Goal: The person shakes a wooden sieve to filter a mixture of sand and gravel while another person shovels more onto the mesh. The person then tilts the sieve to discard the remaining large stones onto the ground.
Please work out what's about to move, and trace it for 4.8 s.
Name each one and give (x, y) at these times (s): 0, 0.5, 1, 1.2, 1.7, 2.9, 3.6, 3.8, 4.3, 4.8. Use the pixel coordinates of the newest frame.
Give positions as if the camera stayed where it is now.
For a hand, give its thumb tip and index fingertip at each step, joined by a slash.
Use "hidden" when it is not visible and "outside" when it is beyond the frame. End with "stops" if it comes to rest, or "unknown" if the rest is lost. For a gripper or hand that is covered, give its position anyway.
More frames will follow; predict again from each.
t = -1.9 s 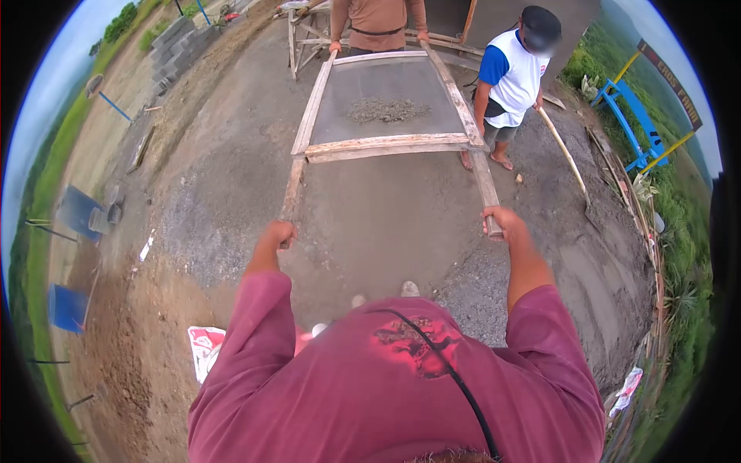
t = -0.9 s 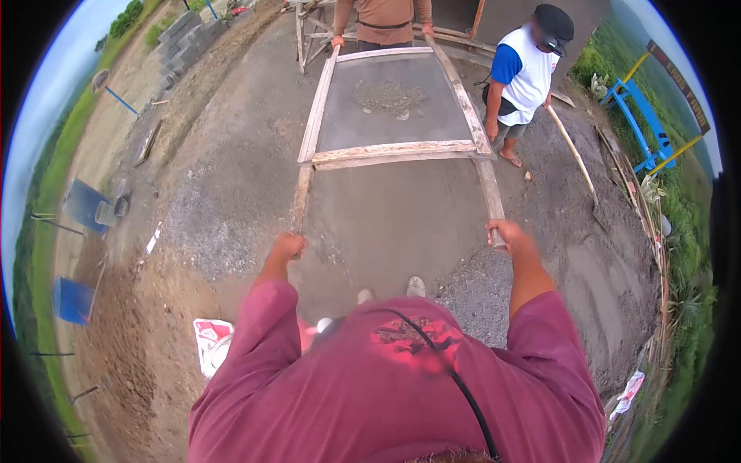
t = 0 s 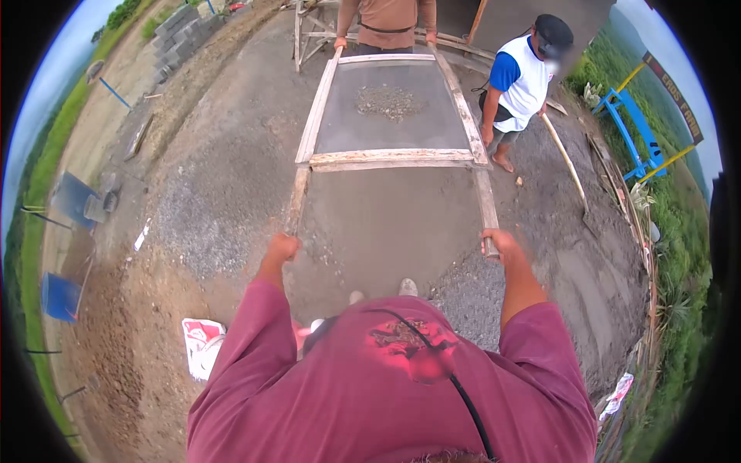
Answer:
wooden-framed mesh sieve: (390, 105) (381, 160) (375, 121) (380, 163) (392, 112) (420, 112) (392, 117) (388, 112) (408, 147) (359, 144)
left hand: (297, 243)/(295, 250) (294, 337)/(289, 338) (291, 263)/(289, 271) (295, 341)/(293, 340) (296, 251)/(294, 254) (319, 255)/(317, 260) (291, 252)/(288, 259) (289, 248)/(286, 254) (335, 301)/(332, 304) (314, 303)/(312, 307)
right hand: (483, 234)/(483, 237) (456, 340)/(459, 342) (470, 260)/(471, 262) (456, 344)/(457, 347) (484, 247)/(484, 249) (503, 242)/(502, 244) (472, 259)/(472, 261) (471, 252)/(470, 254) (505, 301)/(506, 303) (479, 301)/(482, 296)

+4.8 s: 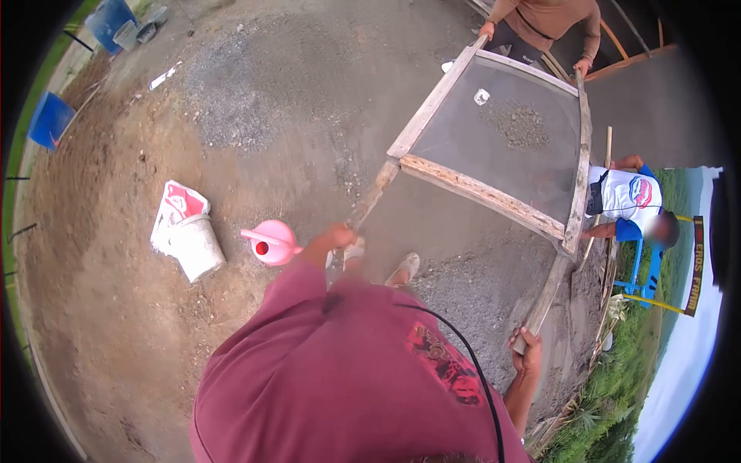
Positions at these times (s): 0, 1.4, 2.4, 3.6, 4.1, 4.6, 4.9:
wooden-framed mesh sieve: (507, 130) (534, 134) (531, 145) (535, 140) (505, 151) (547, 116) (505, 142)
left hand: (353, 240)/(348, 244) (367, 202)/(361, 205) (369, 219)/(359, 220) (369, 201)/(360, 205) (326, 257)/(318, 252) (382, 156)/(374, 162) (331, 247)/(325, 246)
right hand: (524, 329)/(523, 323) (507, 291)/(504, 293) (504, 301)/(502, 304) (505, 293)/(503, 295) (475, 335)/(473, 336) (537, 261)/(534, 263) (477, 320)/(474, 321)

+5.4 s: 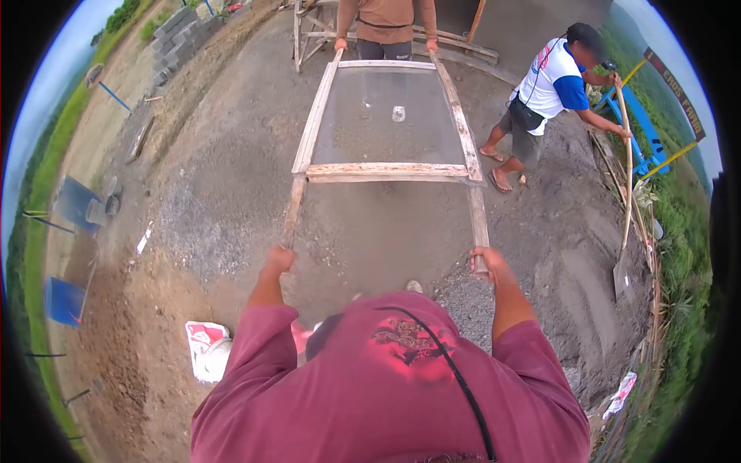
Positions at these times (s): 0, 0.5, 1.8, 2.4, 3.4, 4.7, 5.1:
wooden-framed mesh sieve: (387, 115) (389, 159) (392, 126) (394, 163) (392, 154) (362, 118) (384, 163)
left hand: (292, 256)/(290, 261) (299, 342)/(293, 336) (298, 276)/(292, 279) (311, 356)/(306, 354) (303, 334)/(298, 333) (277, 260)/(274, 261) (291, 347)/(283, 339)
right hand: (473, 253)/(474, 256) (464, 347)/(467, 352) (477, 270)/(477, 273) (478, 340)/(480, 339) (468, 330)/(468, 331) (457, 259)/(458, 260) (454, 353)/(455, 355)

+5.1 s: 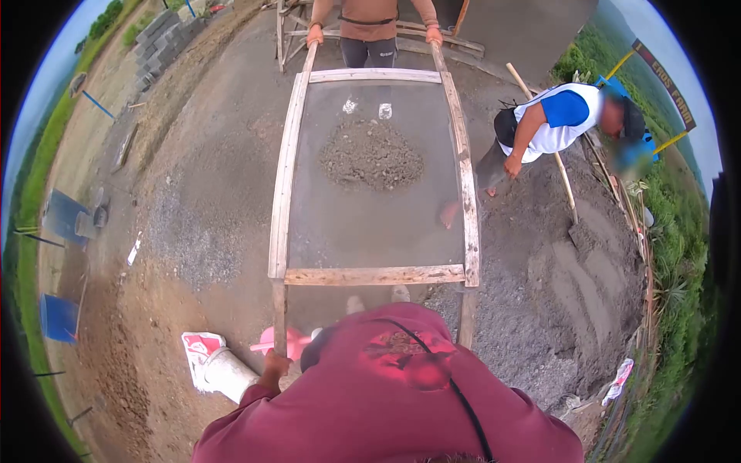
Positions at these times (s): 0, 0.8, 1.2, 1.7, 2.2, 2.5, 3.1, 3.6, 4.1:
wooden-framed mesh sieve: (375, 168) (385, 165) (383, 108) (385, 163) (374, 105) (381, 158) (384, 108) (387, 155) (391, 141)
left hand: (291, 358)/(282, 351) (306, 360)/(299, 358) (289, 252)/(284, 257) (304, 352)/(297, 348) (279, 246)/(276, 254) (298, 349)/(291, 346) (297, 261)/(292, 267) (311, 341)/(302, 339) (316, 321)/(312, 324)
right hand: (454, 356)/(455, 357) (469, 347)/(473, 350) (482, 235)/(482, 238) (468, 342)/(469, 344) (471, 233)/(471, 236) (460, 342)/(461, 344) (480, 241)/(480, 244) (472, 321)/(473, 323) (483, 298)/(483, 300)

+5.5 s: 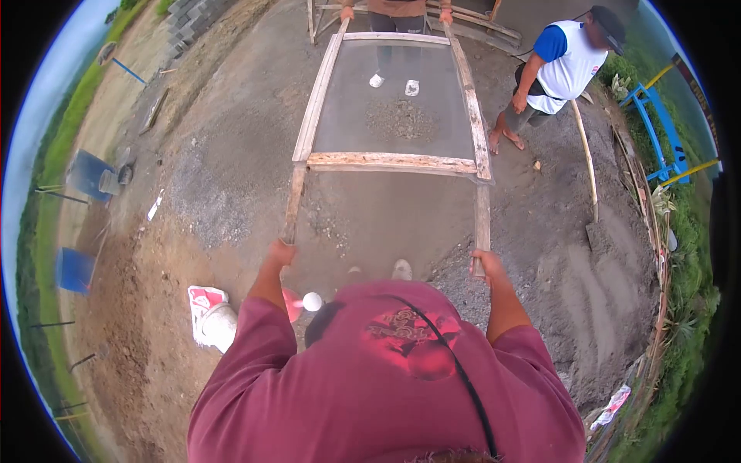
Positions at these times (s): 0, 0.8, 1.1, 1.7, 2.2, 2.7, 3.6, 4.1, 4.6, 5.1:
wooden-framed mesh sieve: (394, 96) (412, 115) (390, 103) (270, 90) (316, 99) (367, 103) (419, 109) (426, 111) (424, 110) (407, 101)
left hand: (294, 249)/(288, 253) (345, 289)/(337, 290) (342, 268)/(340, 270) (228, 247)/(229, 249) (267, 265)/(261, 270) (276, 252)/(270, 254) (319, 267)/(308, 266) (323, 264)/(310, 262) (321, 262)/(310, 262) (303, 246)/(295, 246)
right hand: (473, 253)/(473, 258) (524, 298)/(526, 300) (513, 295)/(515, 294) (361, 248)/(367, 250) (408, 281)/(415, 285) (445, 271)/(447, 275) (489, 274)/(487, 277) (492, 269)/(491, 272) (489, 268)/(489, 271) (476, 255)/(477, 258)

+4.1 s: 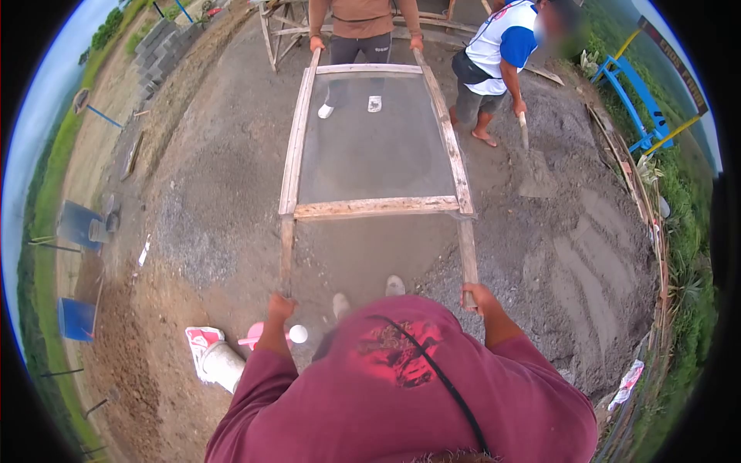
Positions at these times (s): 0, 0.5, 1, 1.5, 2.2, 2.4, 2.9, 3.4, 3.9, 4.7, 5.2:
wooden-framed mesh sieve: (373, 135) (371, 135) (350, 130) (332, 169) (320, 135) (337, 168) (320, 105) (344, 167) (323, 114) (306, 117) (337, 168)
left hand: (296, 303)/(284, 301) (293, 301)/(283, 302) (273, 289)/(267, 289) (264, 355)/(258, 350) (259, 294)/(259, 298) (267, 353)/(266, 351) (251, 252)/(252, 257) (281, 360)/(279, 361) (260, 265)/(261, 271) (244, 260)/(245, 266) (272, 352)/(271, 349)
right hand: (463, 288)/(463, 290) (459, 288)/(460, 290) (442, 278)/(444, 280) (420, 349)/(422, 350) (421, 291)/(424, 290) (425, 351)/(429, 352) (437, 232)/(440, 233) (444, 352)/(450, 351) (447, 249)/(448, 249) (434, 247)/(438, 247) (432, 353)/(439, 348)

